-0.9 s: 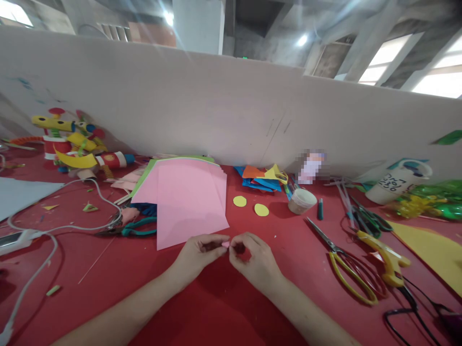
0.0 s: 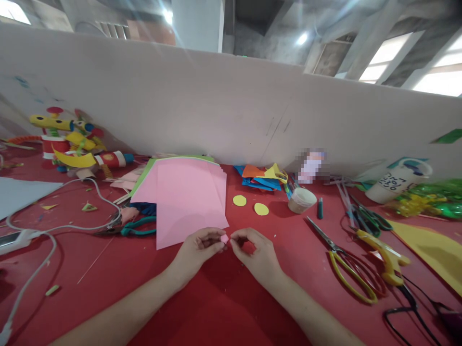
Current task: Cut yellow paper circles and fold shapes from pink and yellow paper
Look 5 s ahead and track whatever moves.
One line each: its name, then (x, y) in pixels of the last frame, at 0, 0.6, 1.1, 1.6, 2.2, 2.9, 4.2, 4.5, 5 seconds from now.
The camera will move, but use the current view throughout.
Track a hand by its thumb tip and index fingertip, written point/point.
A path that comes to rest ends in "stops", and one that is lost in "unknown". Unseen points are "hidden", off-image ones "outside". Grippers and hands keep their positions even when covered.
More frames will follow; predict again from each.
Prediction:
left hand: (225, 244)/(226, 235) (228, 250)/(229, 242) (228, 249)/(232, 243) (225, 243)/(223, 235) (226, 248)/(229, 243) (226, 247)/(231, 240) (225, 242)/(223, 237) (226, 244)/(227, 238) (226, 244)/(228, 237)
right hand: (236, 242)/(232, 242) (237, 248)/(231, 249) (236, 248)/(230, 251) (236, 243)/(231, 245) stops

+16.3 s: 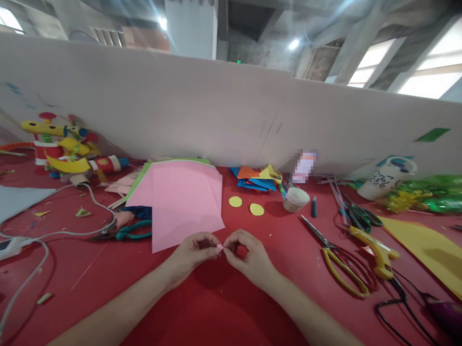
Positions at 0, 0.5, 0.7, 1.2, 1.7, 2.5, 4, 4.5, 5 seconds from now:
small pink paper star: (220, 247) (220, 245) (220, 245) (221, 244) (222, 247) (221, 247) (224, 241) (267, 215) (266, 213)
pink paper sheet: (185, 210) (185, 210) (185, 210) (185, 210) (185, 210) (185, 210) (185, 210) (184, 211) (183, 231)
left hand: (220, 249)/(220, 246) (218, 245)/(219, 246) (219, 244)/(219, 246) (218, 244)/(219, 244) (218, 247)/(219, 247) (215, 249)/(218, 250) (216, 242)/(218, 234) (200, 236)/(202, 226) (204, 248)/(208, 244)
right hand: (228, 250)/(226, 251) (229, 247)/(227, 246) (229, 247)/(222, 248) (229, 246)/(225, 248) (232, 249)/(227, 250) (229, 250)/(227, 251) (229, 243)/(223, 240) (268, 216)/(268, 217) (259, 217)/(263, 214)

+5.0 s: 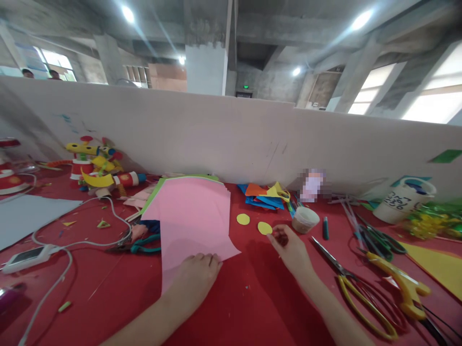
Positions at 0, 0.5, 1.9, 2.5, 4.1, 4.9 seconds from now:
pink paper sheet: (195, 245) (206, 276) (209, 281) (205, 297) (180, 200) (181, 196)
left hand: (214, 265)/(217, 261) (243, 318)/(238, 313) (230, 344)/outside (205, 275)/(205, 282) (153, 184)/(147, 181) (182, 219)/(192, 204)
right hand: (268, 235)/(272, 233) (244, 260)/(241, 252) (244, 270)/(234, 254) (256, 247)/(242, 278) (220, 207)/(221, 205) (222, 198)/(221, 196)

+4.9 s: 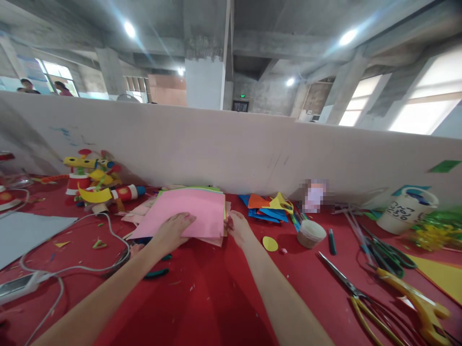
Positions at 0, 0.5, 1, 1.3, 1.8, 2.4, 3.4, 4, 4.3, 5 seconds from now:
yellow paper sheet: hidden (206, 222) (205, 214) (207, 232) (213, 242) (214, 313) (180, 223) (182, 221) (182, 223) (181, 231)
left hand: (185, 235)/(196, 218) (192, 219)/(193, 217) unknown
right hand: (226, 211)/(225, 209) (227, 206)/(222, 205) (220, 211)/(217, 213) (217, 220)/(214, 214) (247, 254)/(240, 245) (289, 328)/(272, 323) (293, 332)/(305, 340) (296, 330)/(283, 299) (298, 332)/(302, 335) (295, 326)/(298, 327)

